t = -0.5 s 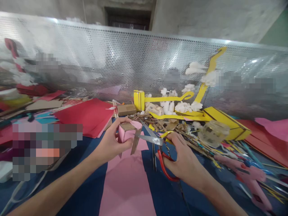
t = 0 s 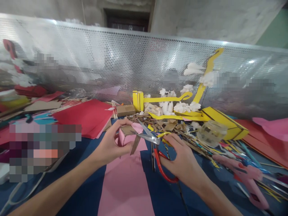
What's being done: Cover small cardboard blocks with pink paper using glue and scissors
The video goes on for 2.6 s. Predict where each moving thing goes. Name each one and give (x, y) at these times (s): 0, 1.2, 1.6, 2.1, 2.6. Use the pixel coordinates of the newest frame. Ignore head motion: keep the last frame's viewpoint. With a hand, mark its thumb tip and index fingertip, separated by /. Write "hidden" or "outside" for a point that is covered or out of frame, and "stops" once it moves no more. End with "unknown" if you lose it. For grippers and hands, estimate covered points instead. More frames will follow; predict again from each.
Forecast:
scissors with red and yellow handles: (157, 146) (156, 149) (155, 149) (155, 150) (175, 137)
right hand: (157, 151)/(158, 139) (156, 157)/(164, 159) (155, 157)/(166, 162) (153, 158)/(164, 164) (165, 139)/(164, 137)

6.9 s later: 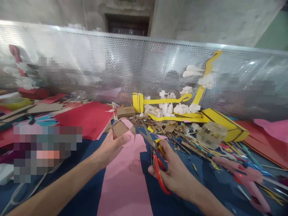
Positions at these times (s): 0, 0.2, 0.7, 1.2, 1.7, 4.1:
cardboard block partly covered in pink paper: (123, 130) (126, 131) (126, 132) (126, 132) hidden (130, 132)
scissors with red and yellow handles: (156, 152) (151, 153) (150, 154) (150, 153) (150, 153) (156, 150)
left hand: (132, 134)/(133, 126) (136, 142)/(133, 123) (133, 141)/(126, 119) (133, 140)/(127, 118) unknown
right hand: (150, 164)/(153, 151) (152, 163)/(153, 157) (151, 164)/(152, 158) (151, 163)/(154, 159) (150, 164)/(153, 159) (154, 156)/(158, 149)

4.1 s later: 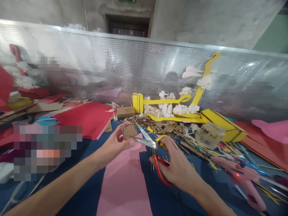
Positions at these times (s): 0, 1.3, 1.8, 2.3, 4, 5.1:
cardboard block partly covered in pink paper: (130, 132) (130, 131) (130, 132) (130, 132) (127, 137) (144, 148)
scissors with red and yellow handles: (156, 149) (154, 150) (154, 150) (154, 150) (167, 145) (180, 150)
left hand: (135, 140)/(132, 123) (135, 139)/(132, 122) (135, 141)/(133, 127) (135, 140)/(134, 128) (133, 138)/(131, 124) (150, 167)/(145, 141)
right hand: (153, 155)/(157, 149) (153, 154)/(156, 149) (153, 155)/(155, 148) (152, 157)/(159, 157) (168, 145)/(168, 147) (153, 152)/(153, 143)

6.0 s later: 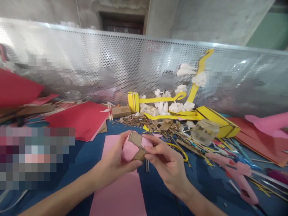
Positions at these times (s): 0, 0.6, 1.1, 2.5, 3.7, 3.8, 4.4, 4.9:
cardboard block partly covered in pink paper: (135, 148) (121, 132) (109, 124) (103, 173) (109, 124) stops
slim metal craft knife: (147, 164) (147, 164) (147, 164) (147, 164) (153, 140) (154, 136) (161, 130) (165, 132)
long pink paper sheet: (119, 187) (119, 187) (119, 187) (119, 187) (119, 187) (119, 187) (140, 164) (127, 164)
left hand: (140, 160)/(134, 134) (126, 135)/(118, 125) (116, 127)/(106, 119) (103, 174)/(119, 169) (111, 126)/(104, 113) (111, 125)/(103, 112) (145, 181)/(153, 155) (151, 163)/(151, 168)
right hand: (147, 154)/(146, 153) (155, 140)/(150, 144) (136, 171)/(124, 167) (137, 135)/(137, 135) (157, 144)/(152, 141) (157, 139)/(152, 139) (160, 132)/(157, 130) (162, 131)/(158, 129)

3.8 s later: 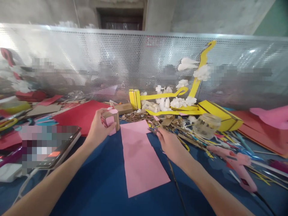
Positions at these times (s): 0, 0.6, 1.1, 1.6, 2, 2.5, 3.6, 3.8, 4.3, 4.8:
slim metal craft knife: (156, 130) (162, 124) (165, 126) (149, 165) (145, 167) (148, 166) (158, 153) (175, 187) (149, 200) (142, 208)
long pink paper sheet: (140, 156) (142, 157) (131, 157) stops
left hand: (114, 122)/(106, 110) (147, 172)/(155, 149) (153, 156)/(153, 161) (140, 158)/(149, 147) (139, 163)/(149, 147) (140, 164)/(149, 147) (141, 163)/(147, 146) (140, 162)/(146, 145) (139, 164)/(145, 145) (139, 169)/(145, 145)
right hand: (158, 134)/(154, 134) (161, 126)/(158, 125) (163, 126)/(159, 124) (156, 165)/(153, 167) (158, 167)/(154, 171) (167, 164)/(158, 169) (173, 165)/(166, 156) (160, 170)/(161, 177) (142, 181)/(141, 186) (141, 187)/(136, 191)

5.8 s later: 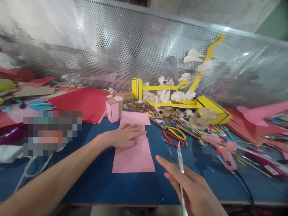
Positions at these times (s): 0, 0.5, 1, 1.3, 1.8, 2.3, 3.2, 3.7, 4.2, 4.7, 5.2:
cardboard block partly covered in pink paper: (114, 109) (114, 109) (114, 109) (114, 109) (114, 109) (114, 109) (115, 108) (130, 118) (130, 124) stops
slim metal craft knife: (181, 177) (162, 166) (159, 164) (160, 162) (174, 167) (162, 130) (162, 144) stops
small pink paper square: hidden hidden hidden hidden (156, 173) (142, 120) (156, 117) (151, 118) (148, 120) stops
left hand: (141, 143)/(147, 133) (141, 145)/(147, 133) (143, 149)/(146, 132) (143, 150)/(146, 132) (142, 150)/(146, 132) (142, 118)/(140, 122) (122, 103)/(105, 86) (136, 121)/(139, 110) (134, 125)/(144, 111) (135, 124)/(146, 122) (136, 124)/(145, 123)
right hand: (168, 175)/(157, 161) (158, 171)/(150, 167) (156, 169)/(147, 164) (155, 166)/(147, 165) (172, 178)/(158, 175) (150, 125)/(148, 128) (158, 119)/(159, 120) (157, 121)/(156, 126) (154, 124)/(155, 131) stops

